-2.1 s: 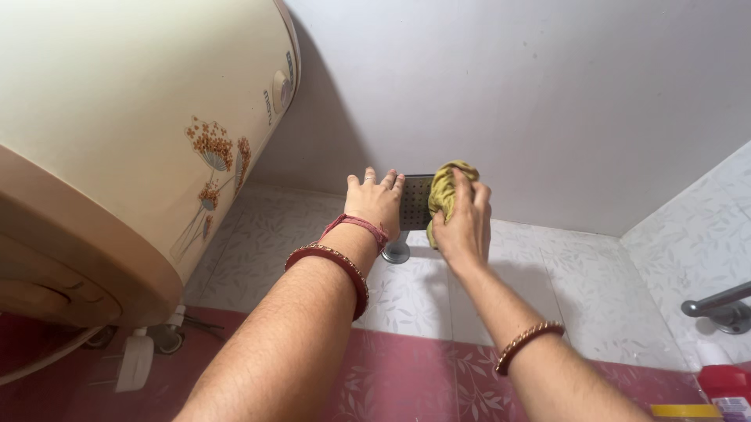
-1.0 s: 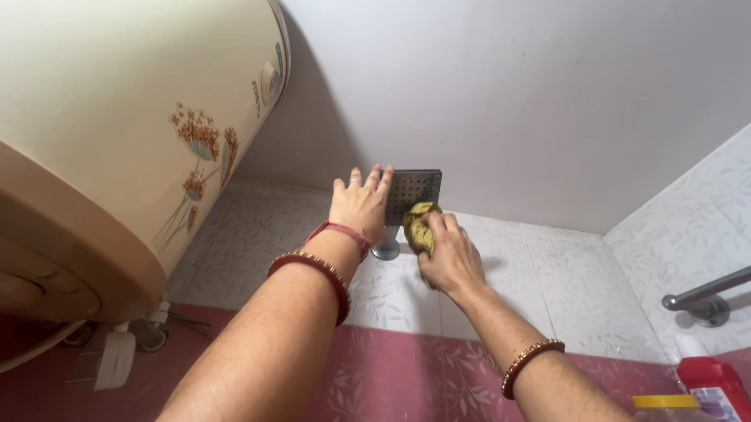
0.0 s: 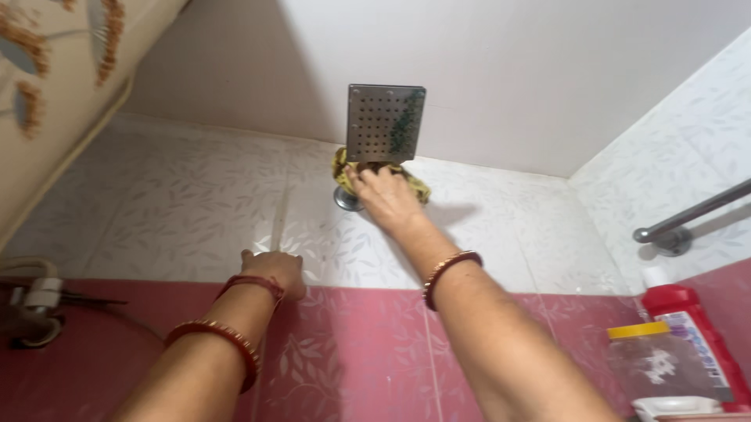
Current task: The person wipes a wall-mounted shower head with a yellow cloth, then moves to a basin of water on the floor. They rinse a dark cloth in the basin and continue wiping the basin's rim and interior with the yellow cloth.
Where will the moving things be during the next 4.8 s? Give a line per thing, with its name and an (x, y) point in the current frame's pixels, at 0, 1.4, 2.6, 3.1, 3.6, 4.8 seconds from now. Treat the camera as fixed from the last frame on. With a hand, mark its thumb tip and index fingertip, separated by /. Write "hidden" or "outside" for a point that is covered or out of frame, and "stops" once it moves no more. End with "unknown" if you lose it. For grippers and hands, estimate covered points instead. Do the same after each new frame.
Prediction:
yellow cloth: (373, 173) (360, 188) (339, 189) (346, 157) (353, 159) (348, 206)
left hand: (292, 284)/(295, 268) (313, 297)/(319, 249) (311, 306)/(320, 253) (312, 298)/(319, 253) (313, 300)/(320, 257) (307, 295)/(319, 250)
right hand: (375, 190)/(351, 167) (357, 175)/(389, 150) (336, 199)/(334, 192) (350, 185)/(337, 144) (362, 184)/(344, 153) (357, 228)/(351, 208)

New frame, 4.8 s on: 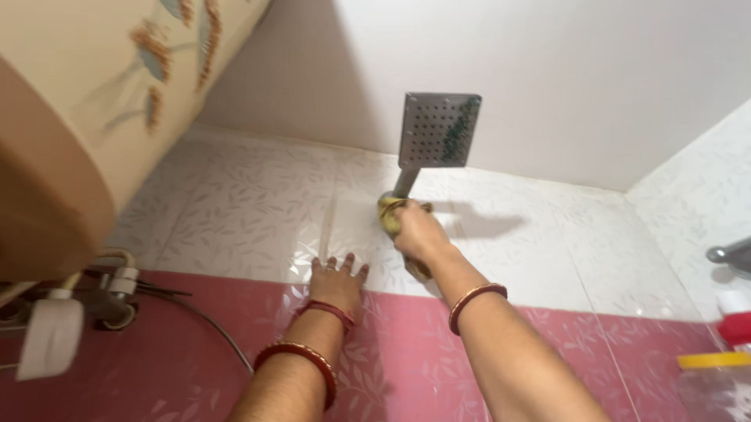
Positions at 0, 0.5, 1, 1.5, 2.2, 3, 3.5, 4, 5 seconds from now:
yellow cloth: (395, 219) (402, 208) (399, 228) (410, 186) (396, 243) (441, 106) (467, 108) (448, 193) (436, 153)
square metal shower head: (439, 130) (439, 130) (439, 130) (439, 130) (439, 130) (439, 130) (439, 130) (439, 130) (406, 117)
left hand: (356, 308)/(367, 263) (359, 302)/(368, 262) (357, 303)/(369, 261) (361, 304)/(368, 263) (358, 313)/(367, 264) (348, 310)/(356, 253) (348, 306)/(361, 231) (277, 224)/(321, 156) (357, 174)/(379, 96)
right hand: (405, 242)/(399, 221) (406, 191)/(424, 164) (399, 221)/(414, 187) (422, 220)/(392, 183) (406, 261)/(387, 236) (456, 153)/(417, 117) (493, 153)/(451, 110) (467, 218)/(446, 173) (444, 141)/(440, 109)

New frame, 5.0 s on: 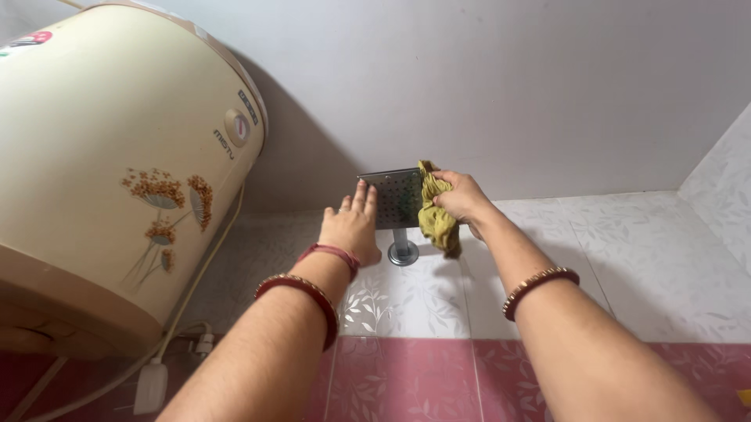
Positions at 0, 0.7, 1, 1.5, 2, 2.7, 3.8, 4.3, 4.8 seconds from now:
yellow cloth: (437, 211) (442, 212) (443, 182) (409, 211) (407, 224) (418, 215) (402, 226) (406, 227) (417, 229)
square metal shower head: (394, 198) (394, 193) (403, 186) (401, 190) (406, 196) (409, 191) (410, 193) (412, 197) (419, 182)
left hand: (370, 250)/(373, 187) (392, 202)/(407, 153) (390, 214)/(416, 159) (398, 219)/(420, 179) (391, 218)/(418, 186) (389, 219)/(424, 182) (386, 216)/(421, 186) (387, 215)/(424, 185) (393, 211)/(430, 178)
right hand: (438, 201)/(431, 174) (449, 202)/(448, 181) (455, 184)/(450, 164) (415, 181)/(397, 171) (406, 192)/(395, 190) (418, 188)/(408, 177) (408, 222)/(403, 200) (412, 227)/(410, 207) (422, 232)/(414, 207)

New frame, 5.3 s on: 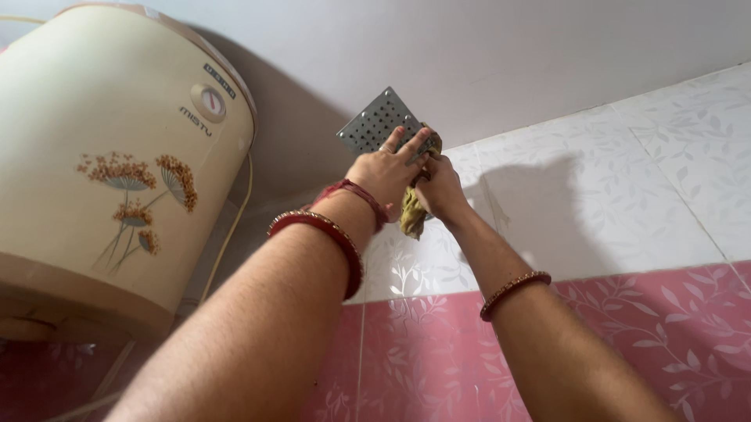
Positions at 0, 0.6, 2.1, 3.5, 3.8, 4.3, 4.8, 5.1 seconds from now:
yellow cloth: (414, 202) (475, 108) (407, 168) (391, 162) (401, 181) (403, 172) (422, 177) (417, 178)
square metal shower head: (384, 132) (393, 134) (376, 143) (370, 147) stops
left hand: (381, 203)/(422, 158) (375, 221)/(404, 164) (384, 193)/(363, 152) (381, 194)/(360, 152) (375, 197)/(364, 149) (378, 193)/(365, 149) (377, 196)/(366, 151) (370, 200)/(362, 151)
right hand: (422, 178)/(407, 166) (471, 138)/(463, 102) (421, 192)/(398, 171) (416, 199)/(388, 188) (416, 208)/(402, 195) (425, 209)/(398, 201) (450, 209)/(434, 201) (467, 223)/(418, 202)

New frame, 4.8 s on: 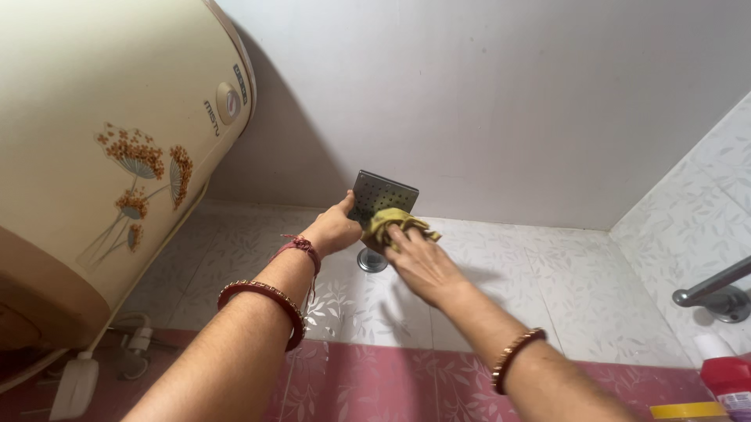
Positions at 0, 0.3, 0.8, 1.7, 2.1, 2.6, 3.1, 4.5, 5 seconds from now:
yellow cloth: (392, 227) (387, 226) (376, 220) (373, 222) (411, 235) (400, 293) (401, 403) outside (398, 418)
left hand: (352, 230)/(349, 188) (347, 233)/(347, 187) (353, 232)/(346, 188) (352, 238)/(343, 193) (347, 240)/(343, 189) (377, 256)/(345, 226) (399, 350)/(384, 289) (299, 345)/(281, 359) (361, 320)/(369, 322)
right hand: (406, 259)/(395, 248) (415, 273)/(380, 245) (382, 257)/(364, 243) (374, 264)/(353, 251) (420, 267)/(404, 253) (404, 300)/(387, 268) (412, 333)/(399, 321) (410, 412)/(391, 395) (389, 334)/(392, 321)

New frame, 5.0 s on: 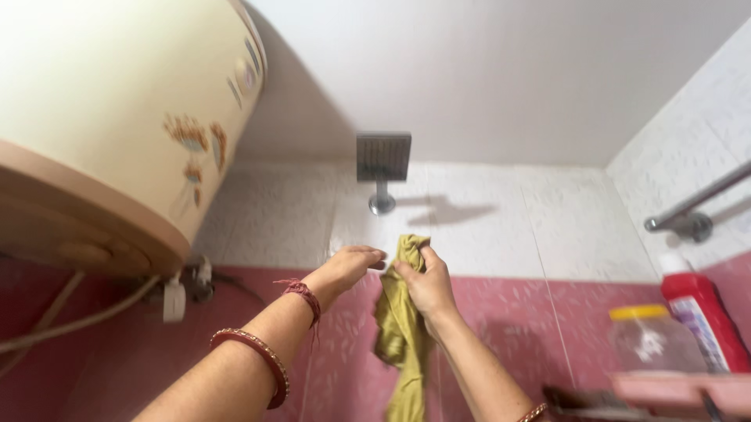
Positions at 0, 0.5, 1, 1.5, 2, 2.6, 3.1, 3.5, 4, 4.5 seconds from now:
yellow cloth: (404, 319) (424, 284) (413, 271) (419, 268) (388, 259) (385, 254) (412, 252) (420, 264) (406, 245) (395, 234)
left hand: (373, 253)/(380, 255) (356, 185)/(345, 168) (374, 186)/(354, 155) (375, 185)/(354, 152) (370, 188)/(356, 154) (365, 186)/(357, 158) (362, 182)/(360, 155) (365, 179)/(377, 152) (364, 180)/(364, 153) (370, 173)/(361, 128)
right hand: (394, 261)/(397, 252) (413, 231)/(406, 209) (413, 212)/(397, 185) (404, 214)/(394, 186) (375, 207)/(387, 183) (376, 196)/(382, 184) (395, 189)/(391, 186) (410, 205)/(385, 190) (394, 188)/(393, 182) (390, 168)/(387, 160)

